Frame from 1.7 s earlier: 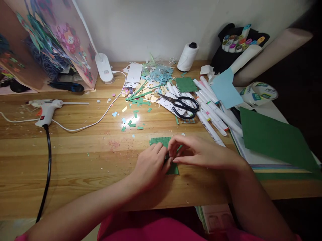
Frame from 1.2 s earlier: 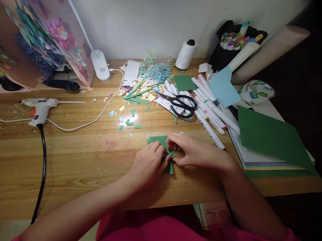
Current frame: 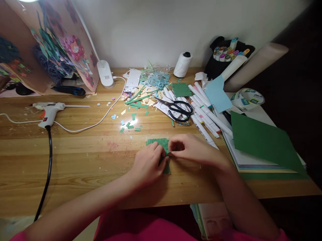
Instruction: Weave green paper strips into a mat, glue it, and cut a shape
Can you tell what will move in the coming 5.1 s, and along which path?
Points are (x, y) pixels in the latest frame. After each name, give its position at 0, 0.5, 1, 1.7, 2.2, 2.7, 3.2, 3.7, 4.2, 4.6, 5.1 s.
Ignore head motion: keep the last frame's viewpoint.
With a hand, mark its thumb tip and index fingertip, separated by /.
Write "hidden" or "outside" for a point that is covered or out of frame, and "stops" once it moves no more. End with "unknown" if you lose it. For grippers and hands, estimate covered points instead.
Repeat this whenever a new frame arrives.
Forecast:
woven green paper mat: (161, 153) (161, 152) (161, 154) (162, 152) (158, 154) (158, 155) (156, 155) (155, 156) (154, 160) stops
left hand: (167, 156)/(163, 158) (164, 157)/(164, 158) (166, 163)/(163, 157) (163, 163)/(163, 159) (163, 184)/(168, 170) (166, 185)/(169, 170) (167, 186)/(170, 171) (168, 185)/(170, 171) (170, 186)/(169, 171) (169, 187)/(169, 174) (169, 186)/(169, 170)
right hand: (173, 153)/(173, 155) (177, 157)/(174, 161) (171, 156)/(171, 157) (170, 158)/(172, 158) (168, 157)/(170, 157) (169, 157)/(170, 157) (163, 158)/(165, 157) (158, 155)/(158, 155) (155, 155)/(149, 157) (153, 159)/(148, 157) (155, 152)/(149, 150)

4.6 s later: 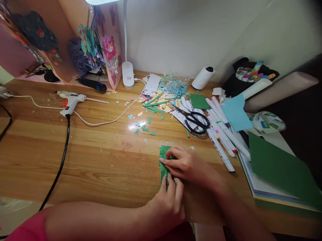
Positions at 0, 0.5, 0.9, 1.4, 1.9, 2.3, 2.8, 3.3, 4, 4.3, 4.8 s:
woven green paper mat: (166, 167) (169, 167) (172, 166) (171, 165) (171, 165) (173, 166) (173, 165) (173, 163) (172, 165) (172, 163) (171, 161)
green paper strip: hidden hidden hidden (152, 100) (145, 97) (168, 126) (168, 149) (170, 168) (166, 168) (165, 171) (165, 171)
left hand: (181, 199)/(180, 185) (181, 198)/(181, 180) (165, 143)/(167, 143) (146, 105)/(145, 106) (136, 99)/(138, 96) (157, 126)/(157, 119) (164, 146)/(164, 139) (167, 184)/(164, 163) (167, 174)/(165, 161) (166, 175)/(164, 161) (165, 173)/(163, 162)
right hand: (167, 166)/(161, 163) (169, 159)/(162, 156) (175, 150)/(167, 145) (174, 149)/(169, 149) (174, 150)/(169, 150) (180, 146)/(175, 136) (172, 151)/(166, 147) (178, 163)/(173, 161) (172, 167)/(169, 167) (170, 170)/(169, 171) (167, 170)/(171, 174)

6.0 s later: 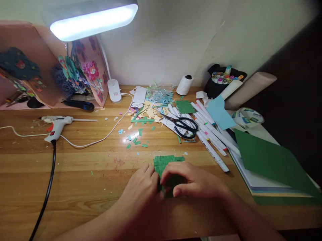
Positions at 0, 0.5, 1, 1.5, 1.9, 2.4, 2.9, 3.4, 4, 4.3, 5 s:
green paper strip: (162, 182) (162, 182) (161, 175) (161, 174) (163, 176) (168, 183) (169, 184) (168, 181) (170, 181) stops
left hand: (164, 188)/(159, 188) (157, 182)/(156, 186) (157, 182)/(157, 186) (157, 182)/(157, 185) (158, 179)/(156, 183) (158, 179)/(157, 183) (158, 181)/(157, 183) (160, 178)/(158, 178) (161, 184)/(160, 186) (166, 213)/(168, 203) (164, 206)/(170, 195)
right hand: (169, 196)/(163, 187) (167, 194)/(162, 180) (162, 180)/(162, 176) (160, 178)/(158, 173) (162, 179)/(162, 178) (175, 185)/(173, 183) (175, 184)/(179, 189) (178, 185)/(179, 190) (175, 178)/(179, 184) (172, 183)/(171, 182) (170, 182)/(171, 185)

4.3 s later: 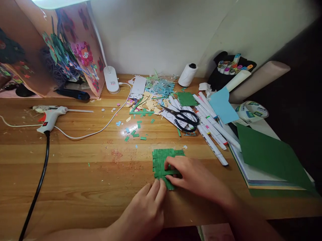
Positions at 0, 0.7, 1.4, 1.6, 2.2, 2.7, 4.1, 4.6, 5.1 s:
left hand: (163, 203)/(166, 193) (161, 198)/(167, 187) (162, 196)/(166, 188) (162, 196)/(165, 187) (161, 194)/(165, 184) (160, 196)/(165, 186) (163, 197)/(166, 184) (163, 196)/(166, 185) (165, 202)/(167, 190)
right hand: (170, 175)/(170, 174) (168, 174)/(169, 177) (167, 175)/(168, 177) (167, 174)/(168, 177) (167, 176)/(169, 178) (167, 176)/(170, 178) (168, 177)/(171, 178) (168, 176)/(171, 179) (163, 175)/(161, 175)

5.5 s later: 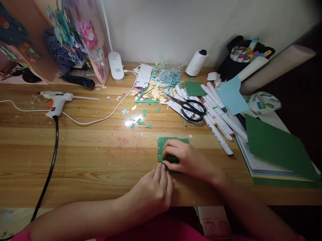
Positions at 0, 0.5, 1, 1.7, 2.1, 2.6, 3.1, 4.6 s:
green paper strip: (171, 159) (173, 160) (174, 160) (175, 160) (175, 160) (172, 161) (173, 158) (179, 160)
left hand: (171, 184)/(171, 174) (170, 180)/(171, 175) (170, 177)/(170, 176) (169, 161)/(171, 162) (176, 165)/(173, 160) (169, 159)/(172, 149) (170, 161)/(173, 149) (177, 168)/(175, 164)
right hand: (165, 161)/(164, 161) (172, 163)/(170, 160) (172, 160)/(173, 162) (177, 163)/(178, 159) (178, 153)/(174, 154) (175, 169)/(171, 157) (173, 159)/(172, 155) (178, 154)/(183, 158)

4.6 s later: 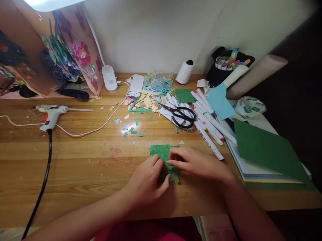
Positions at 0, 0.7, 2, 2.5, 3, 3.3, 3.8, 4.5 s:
left hand: (169, 176)/(167, 173) (167, 170)/(166, 169) (167, 168)/(166, 170) (167, 170)/(167, 171) (168, 172)/(166, 171) (165, 168)/(164, 170) unknown
right hand: (169, 163)/(174, 166) (175, 176)/(171, 164) (169, 150)/(173, 153) (169, 150)/(172, 151) (172, 157)/(174, 157) (181, 171)/(176, 168) (178, 170)/(177, 170) (174, 168)/(177, 168)

